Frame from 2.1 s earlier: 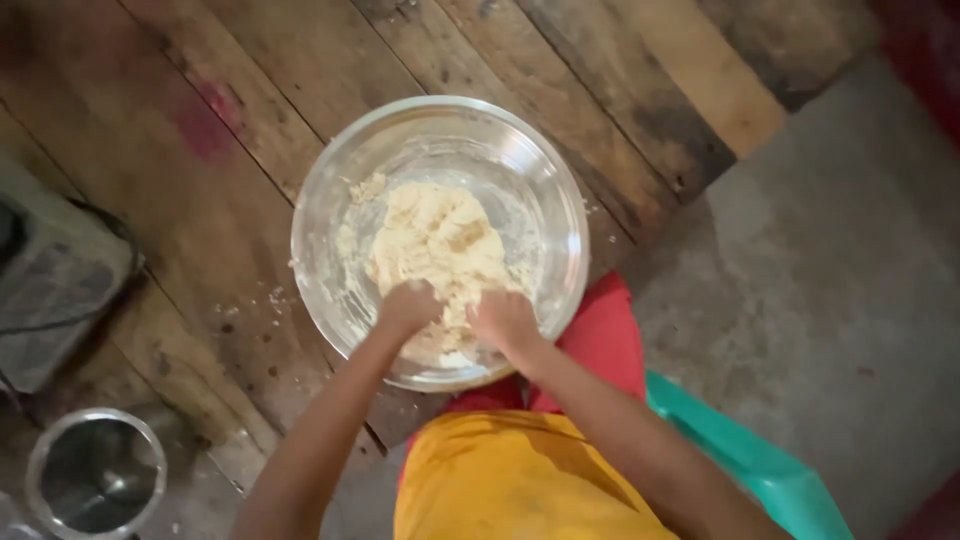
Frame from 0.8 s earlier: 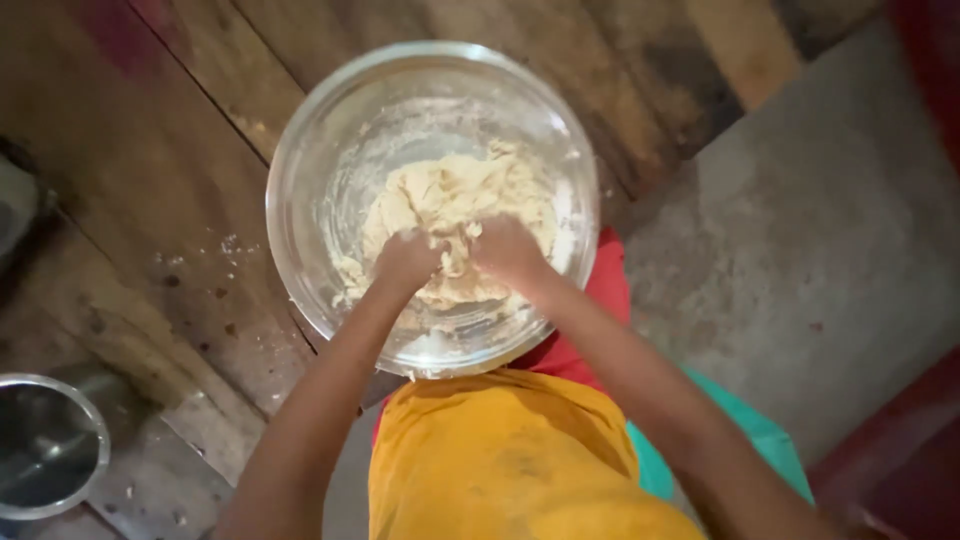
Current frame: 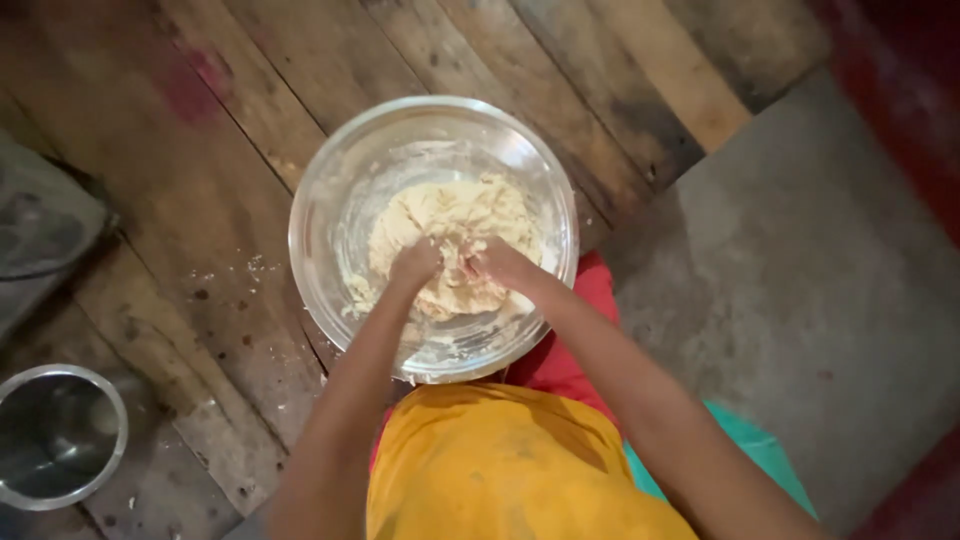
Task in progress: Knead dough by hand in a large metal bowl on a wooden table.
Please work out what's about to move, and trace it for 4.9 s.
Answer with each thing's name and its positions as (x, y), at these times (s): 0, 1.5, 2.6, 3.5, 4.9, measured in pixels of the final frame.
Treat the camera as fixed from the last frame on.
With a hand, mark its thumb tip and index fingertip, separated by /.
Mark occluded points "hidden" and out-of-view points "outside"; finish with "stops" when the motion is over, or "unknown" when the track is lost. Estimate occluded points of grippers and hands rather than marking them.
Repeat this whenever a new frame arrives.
pale yellow dough: (454, 240) (468, 246) (433, 226) (436, 218) (431, 235)
left hand: (442, 247)/(434, 248) (461, 291)/(459, 297) (431, 264)/(436, 254) (423, 229)/(412, 231) (399, 285)/(396, 284)
right hand: (466, 262)/(471, 264) (483, 298)/(485, 306) (483, 254)/(477, 253) (449, 245)/(443, 241) (434, 278)/(432, 281)

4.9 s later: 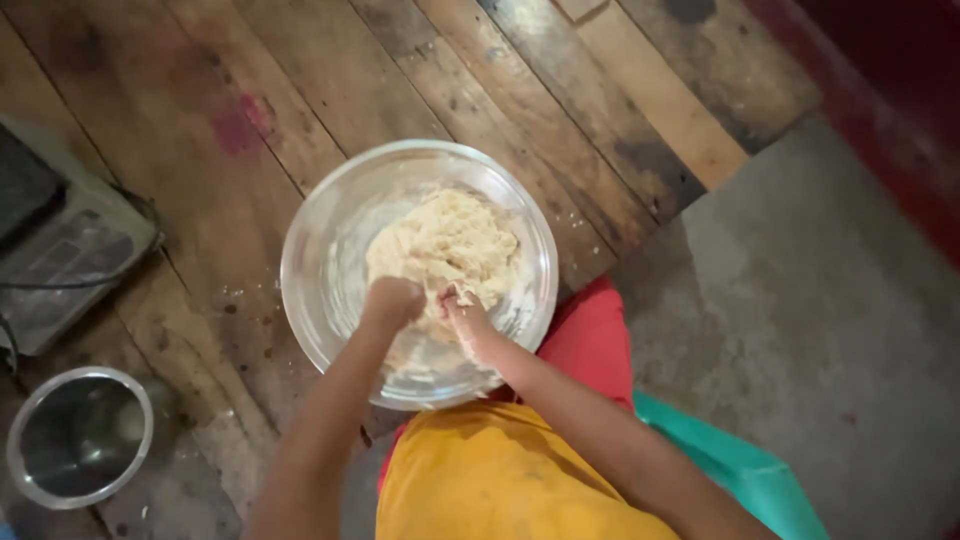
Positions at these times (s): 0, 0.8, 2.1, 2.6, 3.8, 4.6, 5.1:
pale yellow dough: (444, 258) (439, 247) (437, 293) (444, 292) (436, 250) (438, 245) (443, 249)
left hand: (412, 304)/(409, 304) (424, 283)/(413, 286) (458, 258)/(450, 257) (446, 243)/(434, 241) (450, 265)/(450, 264) (450, 294)/(441, 298) (411, 295)/(406, 302)
right hand: (445, 298)/(443, 300) (442, 307)/(449, 303) (472, 269)/(473, 272) (483, 276)/(476, 286) (487, 250)/(482, 254) (465, 287)/(465, 291) (471, 308)/(465, 304)

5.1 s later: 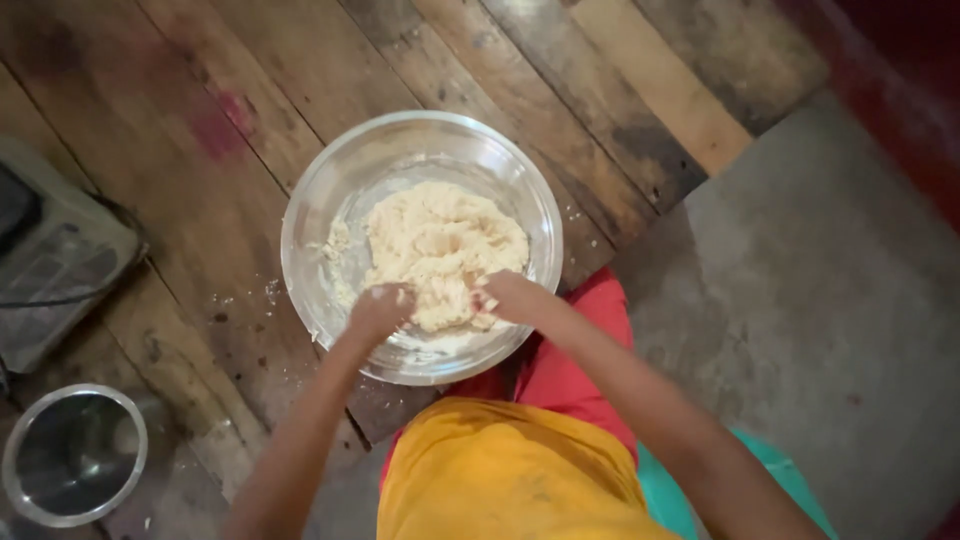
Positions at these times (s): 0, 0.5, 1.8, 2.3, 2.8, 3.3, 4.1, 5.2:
pale yellow dough: (446, 251) (452, 249) (446, 250) (442, 268) (446, 291) (442, 279) (448, 288) (457, 277)
left hand: (414, 298)/(410, 304) (416, 288)/(408, 290) (457, 320)/(451, 321) (456, 321)/(453, 338) (443, 247)/(429, 248) (442, 233)/(429, 238) (453, 266)/(448, 280) (448, 313)/(451, 308)
right hand: (476, 311)/(469, 306) (436, 319)/(439, 316) (468, 321)/(474, 322) (491, 290)/(493, 302) (447, 251)/(459, 245) (445, 233)/(451, 234) (455, 291)/(462, 287) (453, 314)/(457, 305)

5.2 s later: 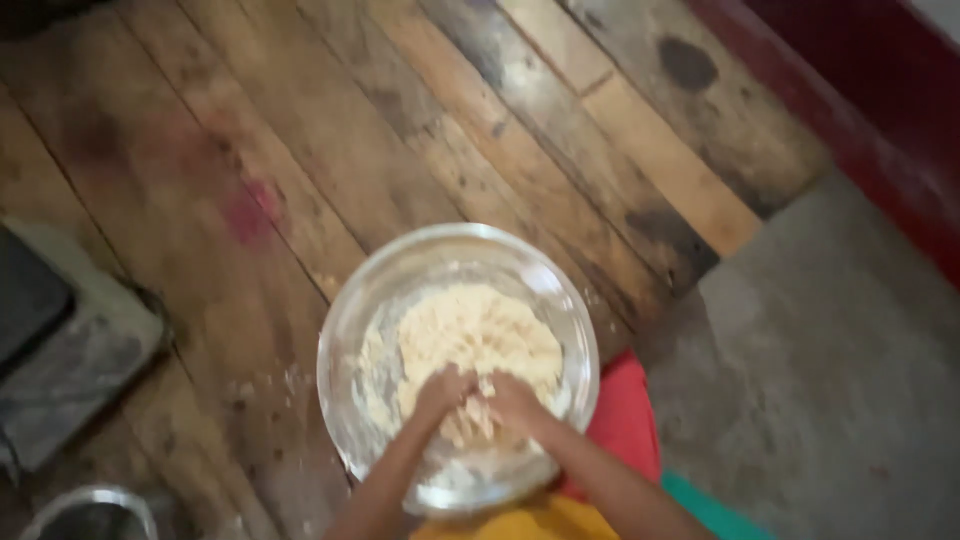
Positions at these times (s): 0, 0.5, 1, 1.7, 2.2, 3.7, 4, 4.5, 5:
left hand: (469, 394)/(471, 388) (466, 379)/(463, 377) (465, 366)/(461, 365) (451, 329)/(445, 330) (449, 326)/(433, 328) (476, 385)/(473, 382) (477, 367)/(473, 368) (463, 338)/(468, 351) (470, 403)/(464, 412)
right hand: (475, 398)/(479, 387) (470, 384)/(480, 372) (478, 400)/(487, 408) (460, 379)/(468, 393) (494, 333)/(498, 327) (475, 394)/(486, 389) (474, 397)/(484, 398) (498, 418)/(491, 405) (479, 430)/(482, 431)

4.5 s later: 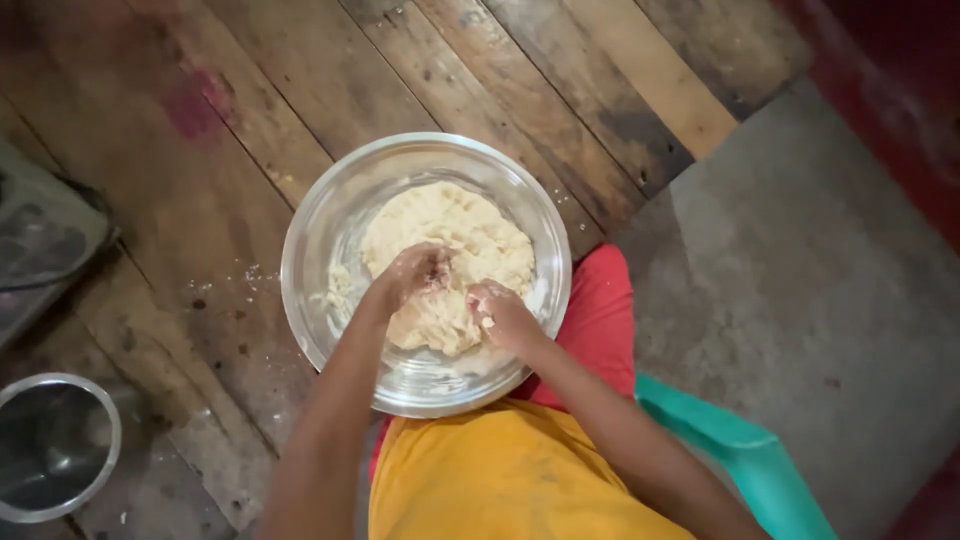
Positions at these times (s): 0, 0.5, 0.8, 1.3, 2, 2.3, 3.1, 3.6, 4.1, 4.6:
left hand: (438, 247)/(444, 260) (448, 312)/(442, 323) (447, 281)/(440, 284) (395, 214)/(445, 202) (436, 203)/(448, 189) (434, 195)/(431, 182) (378, 192)/(412, 195) (432, 230)/(404, 234) (392, 212)/(422, 225) (380, 217)/(459, 209)
right hand: (474, 318)/(467, 306) (457, 338)/(461, 339) (448, 321)/(450, 309) (452, 280)/(437, 249) (472, 194)/(458, 197) (470, 193)/(426, 204) (462, 218)/(412, 208) (399, 222)/(414, 177) (392, 295)/(371, 268) (421, 194)/(421, 147)

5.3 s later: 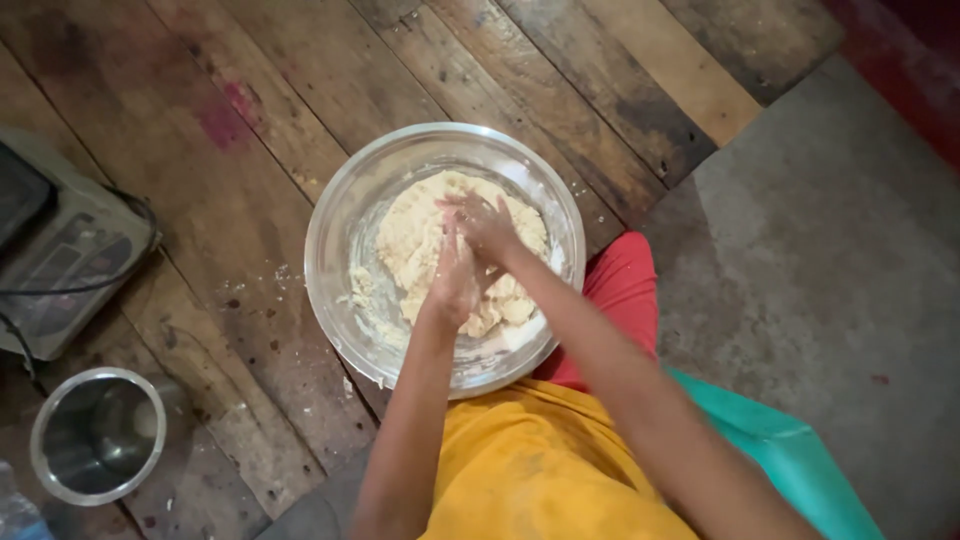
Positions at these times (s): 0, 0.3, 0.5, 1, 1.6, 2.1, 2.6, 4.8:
left hand: (446, 218)/(481, 216) (421, 224)/(453, 230) (425, 231)/(449, 236) (407, 228)/(425, 233) (401, 243)/(416, 250) (420, 242)/(435, 245) (439, 206)/(443, 216) (419, 232)/(410, 232)
right hand: (449, 211)/(435, 197) (480, 212)/(484, 206) (509, 167)/(507, 166) (478, 181)/(473, 178) (449, 272)/(442, 263) (347, 297)/(330, 289) (445, 247)/(434, 227) unknown

